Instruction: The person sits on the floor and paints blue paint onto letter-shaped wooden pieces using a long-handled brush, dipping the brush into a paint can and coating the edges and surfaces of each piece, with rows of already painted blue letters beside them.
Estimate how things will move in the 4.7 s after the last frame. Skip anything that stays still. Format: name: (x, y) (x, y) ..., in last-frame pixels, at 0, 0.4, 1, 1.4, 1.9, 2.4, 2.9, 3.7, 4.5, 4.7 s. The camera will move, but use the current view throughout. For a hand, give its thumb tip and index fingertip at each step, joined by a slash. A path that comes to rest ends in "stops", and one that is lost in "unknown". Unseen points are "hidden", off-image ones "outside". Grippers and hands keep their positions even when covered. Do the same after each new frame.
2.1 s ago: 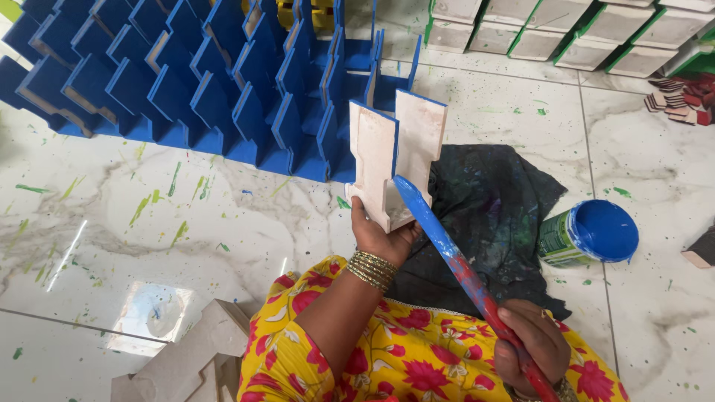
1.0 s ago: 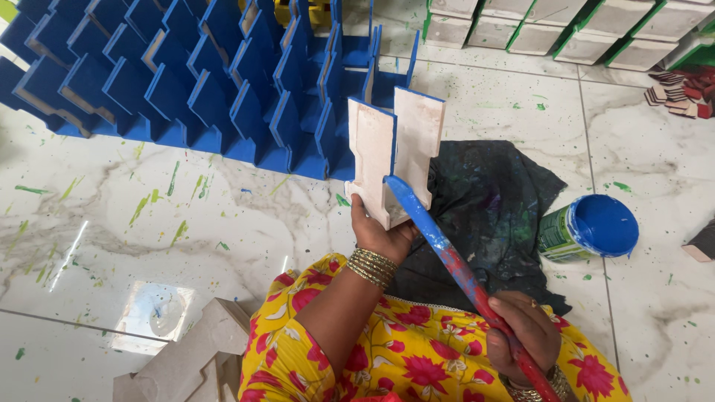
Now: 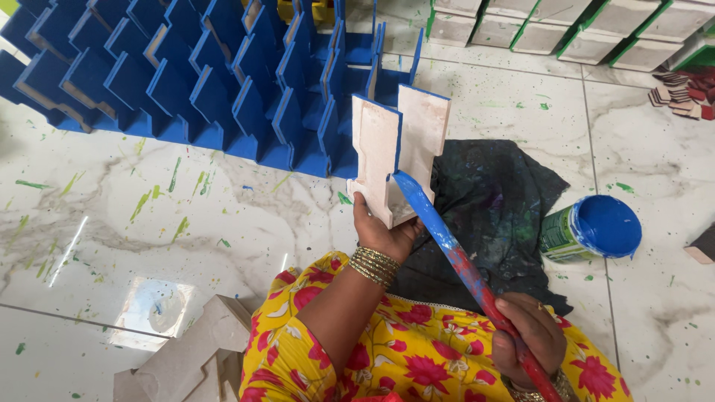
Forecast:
white U-shaped wooden piece with blue edges: (398, 156) (399, 157) (395, 156) (390, 156) (397, 156) (404, 158) (409, 160) (412, 161) (413, 163) (419, 163)
long red-handled paintbrush with blue tip: (476, 285) (472, 286) (472, 288) (472, 292) (480, 298) (491, 301) (497, 305) (503, 313) (502, 315) (517, 313)
right hand: (496, 328)/(505, 301) (494, 329)/(502, 300) (493, 330)/(499, 301) (490, 331)/(497, 304) (502, 339)/(508, 308) (518, 342)/(522, 312) (528, 349)/(531, 317) (528, 352)/(532, 321) (526, 347)/(527, 319) (544, 349)/(545, 319)

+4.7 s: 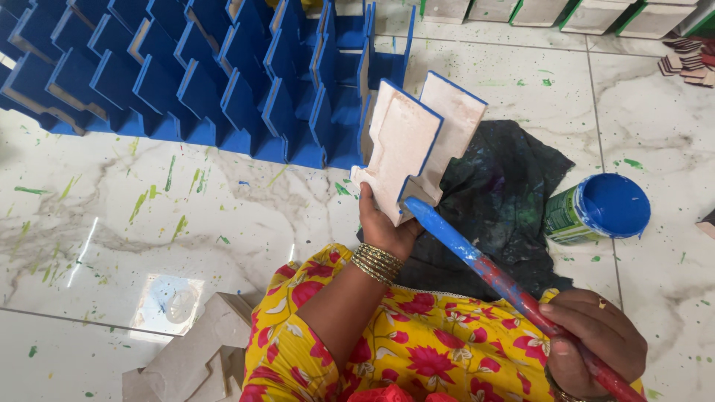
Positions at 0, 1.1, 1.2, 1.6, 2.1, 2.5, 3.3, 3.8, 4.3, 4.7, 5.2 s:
white U-shaped wooden piece with blue edges: (418, 148) (426, 154) (425, 154) (428, 156) (430, 156) (432, 157) (412, 149) (411, 149) (401, 148) (384, 141) (379, 139)
long red-handled paintbrush with blue tip: (522, 299) (522, 309) (526, 312) (526, 313) (530, 315) (535, 318) (539, 297) (531, 299) (529, 302) (514, 298) (502, 296)
left hand: (361, 184)/(399, 169) (364, 183)/(393, 172) (363, 185)/(393, 176) (366, 185)/(394, 173) (366, 184)/(393, 173) (369, 185)/(394, 176) (360, 185)/(397, 170) (360, 186)/(395, 172) (353, 184)/(390, 165) (348, 182)/(387, 162) (345, 183)/(386, 165)
right hand: (550, 335)/(550, 304) (551, 344)/(552, 313) (552, 350)/(554, 316) (553, 347)/(551, 314) (559, 349)/(557, 315) (562, 353)/(561, 319) (583, 324)/(573, 305) (569, 326)/(559, 305) (562, 329)/(555, 301) (551, 329)/(543, 303) (536, 333)/(532, 306)

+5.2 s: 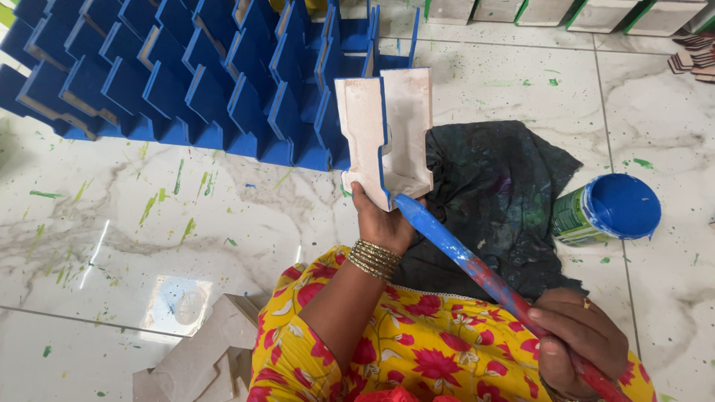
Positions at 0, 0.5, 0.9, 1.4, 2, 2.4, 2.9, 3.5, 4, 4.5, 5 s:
white U-shaped wooden piece with blue edges: (384, 141) (387, 139) (385, 139) (386, 140) (386, 140) (420, 150) (408, 147) (408, 146) (407, 146) (406, 145) (400, 143)
long red-handled paintbrush with blue tip: (508, 298) (506, 299) (512, 301) (508, 305) (527, 300) (684, 196) (594, 256) (575, 251) (565, 251) (560, 252) (555, 244)
right hand: (543, 336)/(539, 309) (537, 333)/(534, 306) (540, 331)/(537, 306) (534, 335)/(531, 308) (564, 339)/(561, 308) outside/(699, 278) (651, 316)/(636, 289) (615, 303)/(610, 278) (596, 294)/(593, 271) (589, 292)/(587, 268) (574, 290)/(588, 264)

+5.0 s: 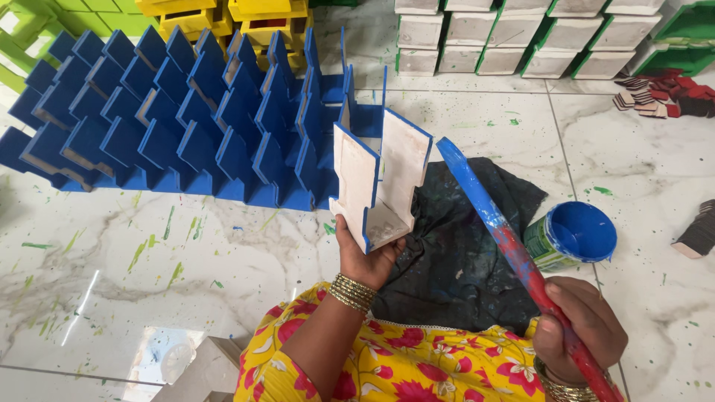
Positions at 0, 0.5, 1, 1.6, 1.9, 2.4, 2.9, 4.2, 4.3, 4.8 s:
long red-handled paintbrush with blue tip: (523, 268) (515, 266) (512, 267) (501, 278) (509, 278) (507, 280) (511, 283) (508, 289) (512, 284) (506, 285)
right hand: (544, 312)/(555, 286) (524, 303)/(534, 280) (522, 307)/(533, 286) (513, 308)/(520, 288) (522, 313)/(530, 292) (522, 314)/(530, 291) (528, 316)/(533, 294) (529, 320)/(533, 296) (530, 319)/(534, 296) (521, 317)/(526, 295)

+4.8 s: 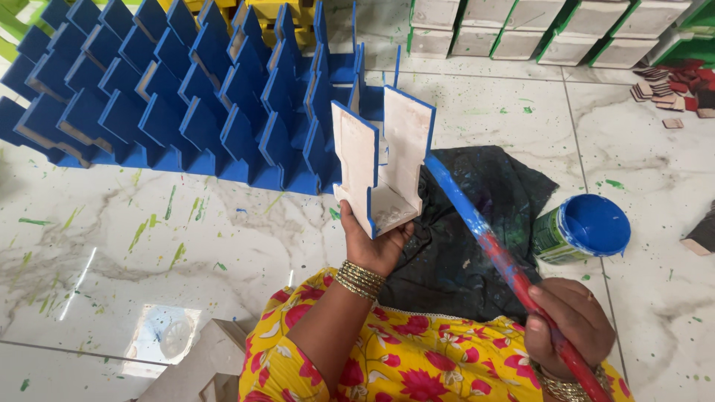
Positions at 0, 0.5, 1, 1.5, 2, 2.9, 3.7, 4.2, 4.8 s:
white U-shaped wooden piece with blue edges: (381, 163) (382, 164) (382, 164) (378, 164) (376, 164) (371, 163) (360, 164) (356, 165) (361, 161)
long red-handled paintbrush with blue tip: (515, 277) (516, 284) (517, 285) (516, 284) (513, 281) (504, 271) (470, 266) (478, 261) (469, 269)
right hand: (530, 310)/(535, 288) (530, 306)/(534, 285) (529, 303)/(534, 282) (526, 301)/(531, 280) (525, 297)/(528, 275) (514, 293)/(520, 271) (475, 289)/(482, 267) (482, 289)/(493, 266) (476, 292)/(482, 271)

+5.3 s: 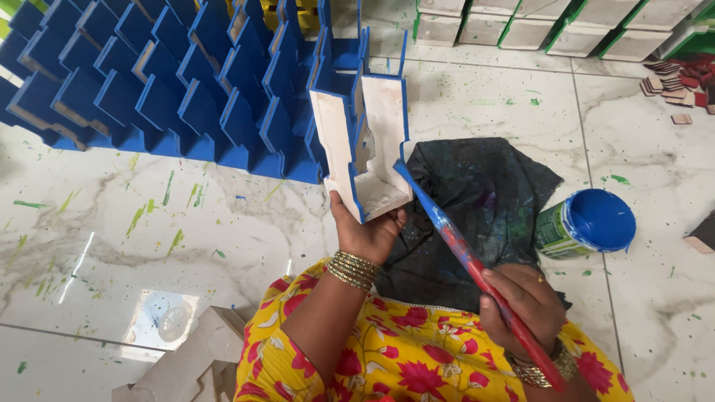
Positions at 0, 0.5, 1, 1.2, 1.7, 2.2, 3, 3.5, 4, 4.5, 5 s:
white U-shaped wooden piece with blue edges: (362, 151) (367, 150) (378, 153) (382, 153) (394, 155) (399, 157) (406, 159) (410, 161) (410, 160) (415, 164) (420, 167)
long red-handled paintbrush with blue tip: (478, 276) (499, 286) (516, 294) (529, 296) (549, 302) (555, 305) (566, 312) (570, 308) stops
left hand: (330, 191)/(375, 176) (331, 191)/(377, 176) (334, 191)/(380, 178) (336, 189)/(384, 178) (340, 191)/(389, 180) (341, 190)/(391, 182) stops
right hand: (487, 292)/(491, 271) (505, 299)/(508, 278) (522, 302)/(525, 282) (538, 307)/(542, 286) (557, 311)/(561, 290) (559, 314)/(564, 291) (571, 319)/(576, 295) (583, 323)/(585, 300) (587, 316)/(584, 297) (591, 316)/(587, 300) (589, 321)/(592, 300)

